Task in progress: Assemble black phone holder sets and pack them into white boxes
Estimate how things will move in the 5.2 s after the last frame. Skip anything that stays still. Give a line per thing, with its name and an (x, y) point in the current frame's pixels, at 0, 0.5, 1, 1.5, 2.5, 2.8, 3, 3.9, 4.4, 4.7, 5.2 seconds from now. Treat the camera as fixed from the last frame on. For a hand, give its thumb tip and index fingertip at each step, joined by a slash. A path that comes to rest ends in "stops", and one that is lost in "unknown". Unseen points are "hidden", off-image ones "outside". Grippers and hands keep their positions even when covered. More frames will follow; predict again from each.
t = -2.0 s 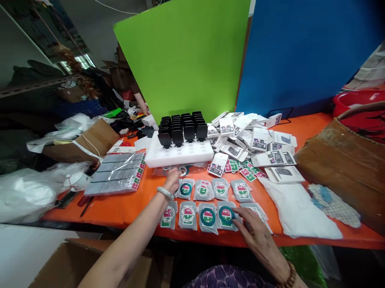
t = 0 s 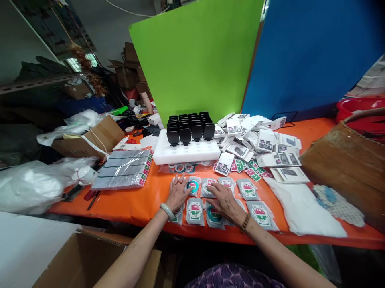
left hand: (192, 190)/(190, 179) (199, 195)/(200, 180) (205, 196)/(206, 181) (203, 187)/(206, 183) outside outside outside outside outside outside outside
right hand: (210, 201)/(206, 191) (214, 192)/(206, 189) (214, 194)/(206, 183) (215, 192)/(211, 178) outside outside outside outside outside outside outside

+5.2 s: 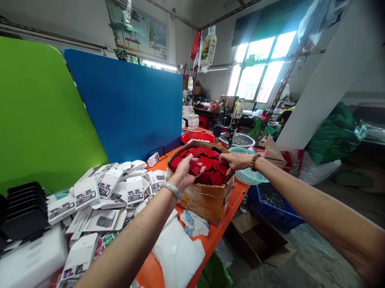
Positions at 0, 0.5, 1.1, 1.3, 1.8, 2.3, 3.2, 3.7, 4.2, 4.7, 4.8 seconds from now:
stack of red pads: (195, 167) (195, 168) (189, 176) (156, 243) outside outside outside outside outside outside outside
left hand: (192, 154)/(195, 157) (191, 154)/(196, 158) (176, 162)/(187, 162) (142, 217)/(169, 220) outside outside outside outside outside outside outside
right hand: (228, 176)/(220, 164) (225, 178)/(226, 168) (191, 180)/(188, 171) (154, 248)/(154, 231) outside outside outside outside outside outside outside

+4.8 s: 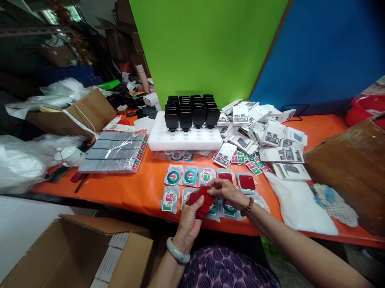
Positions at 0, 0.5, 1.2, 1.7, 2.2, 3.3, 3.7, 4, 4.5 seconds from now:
stack of red pads: (201, 202) (197, 205) (194, 204) (184, 209) (182, 209) (176, 216) (176, 225) (174, 237) (175, 227)
red square pad: hidden hidden hidden hidden hidden hidden (181, 198) (170, 200) (171, 197)
left hand: (207, 197)/(204, 192) (198, 199)/(198, 193) (192, 195)/(191, 192) (185, 200)/(185, 196) (186, 200)/(185, 195) (176, 206)/(174, 203) (176, 214)/(176, 212) (174, 228)/(173, 225) (177, 219)/(176, 214)
right hand: (208, 190)/(210, 187) (208, 173)/(206, 172) (195, 189)/(202, 187) (192, 171)/(192, 171) (183, 199)/(188, 196) (176, 191)/(180, 190) (178, 197)/(184, 197) (171, 197)/(171, 197) (178, 213)/(184, 212)

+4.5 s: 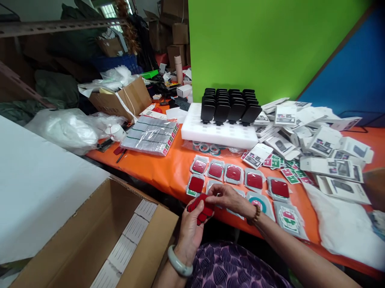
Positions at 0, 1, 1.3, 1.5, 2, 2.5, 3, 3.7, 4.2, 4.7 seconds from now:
stack of red pads: (202, 208) (220, 209) (218, 213) (223, 212) (226, 209) (241, 214) (243, 215) hidden hidden hidden
left hand: (206, 201)/(203, 197) (226, 203)/(222, 199) (223, 202)/(221, 202) (224, 204)/(224, 201) (231, 201)/(226, 198) (247, 204)/(241, 203) (246, 206)/(243, 205) (269, 211)/(265, 207) (226, 205)/(238, 190) (227, 200)/(231, 183)
right hand: (206, 196)/(210, 197) (229, 199)/(230, 200) (240, 190)/(239, 191) (238, 192)/(236, 192) (243, 189)/(239, 186) (269, 195)/(264, 196) (256, 196)/(251, 195) (302, 208)/(291, 203) (297, 206)/(289, 203) (247, 204)/(245, 191)

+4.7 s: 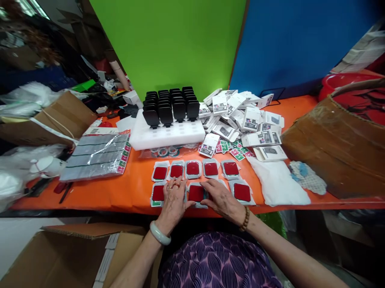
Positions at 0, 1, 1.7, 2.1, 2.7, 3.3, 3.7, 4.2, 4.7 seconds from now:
red square pad: (158, 193) (158, 193) (158, 193) (158, 193) (158, 193) (159, 192) (158, 194) (188, 193) (188, 193)
red square pad: (242, 192) (242, 192) (242, 192) (242, 192) (242, 192) (240, 193) (239, 193) (246, 195) (255, 197)
left hand: (191, 200)/(189, 182) (196, 215)/(194, 193) (174, 206)/(176, 187) (176, 205)/(184, 184) (174, 203)/(182, 183) (158, 193)/(157, 182) (159, 204)/(157, 188) (157, 186)/(154, 175) (171, 175)/(166, 164)
right hand: (204, 199)/(200, 187) (200, 213)/(200, 195) (189, 211)/(186, 191) (195, 206)/(186, 188) (191, 206)/(186, 184) (238, 196)/(239, 183) (238, 196)/(233, 188) (229, 183)/(227, 173) (202, 173)/(199, 165)

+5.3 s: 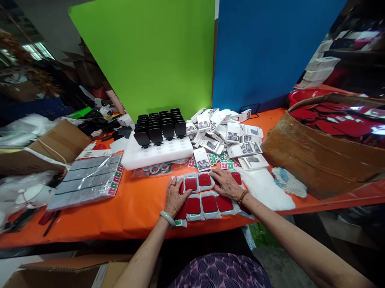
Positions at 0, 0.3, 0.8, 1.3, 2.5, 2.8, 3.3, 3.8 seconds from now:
red square pad: (181, 211) (181, 211) (181, 211) hidden (178, 217) (176, 220) (193, 197) (189, 218)
white product box: (202, 159) (202, 159) (197, 156) (170, 203) (160, 247) (160, 246) (168, 241) (189, 255)
clear packet with sticker: (180, 222) (180, 222) hidden hidden (177, 227) (175, 231) (188, 205) (185, 226)
left hand: (189, 190)/(183, 179) (186, 188)/(181, 178) (183, 205)/(180, 195) unknown
right hand: (215, 185)/(208, 176) (214, 179)/(209, 171) (196, 161)/(201, 150) (182, 219)/(174, 204) (172, 215)/(173, 209) (168, 215)/(174, 210) (188, 193)/(194, 187) (187, 214)/(188, 206)

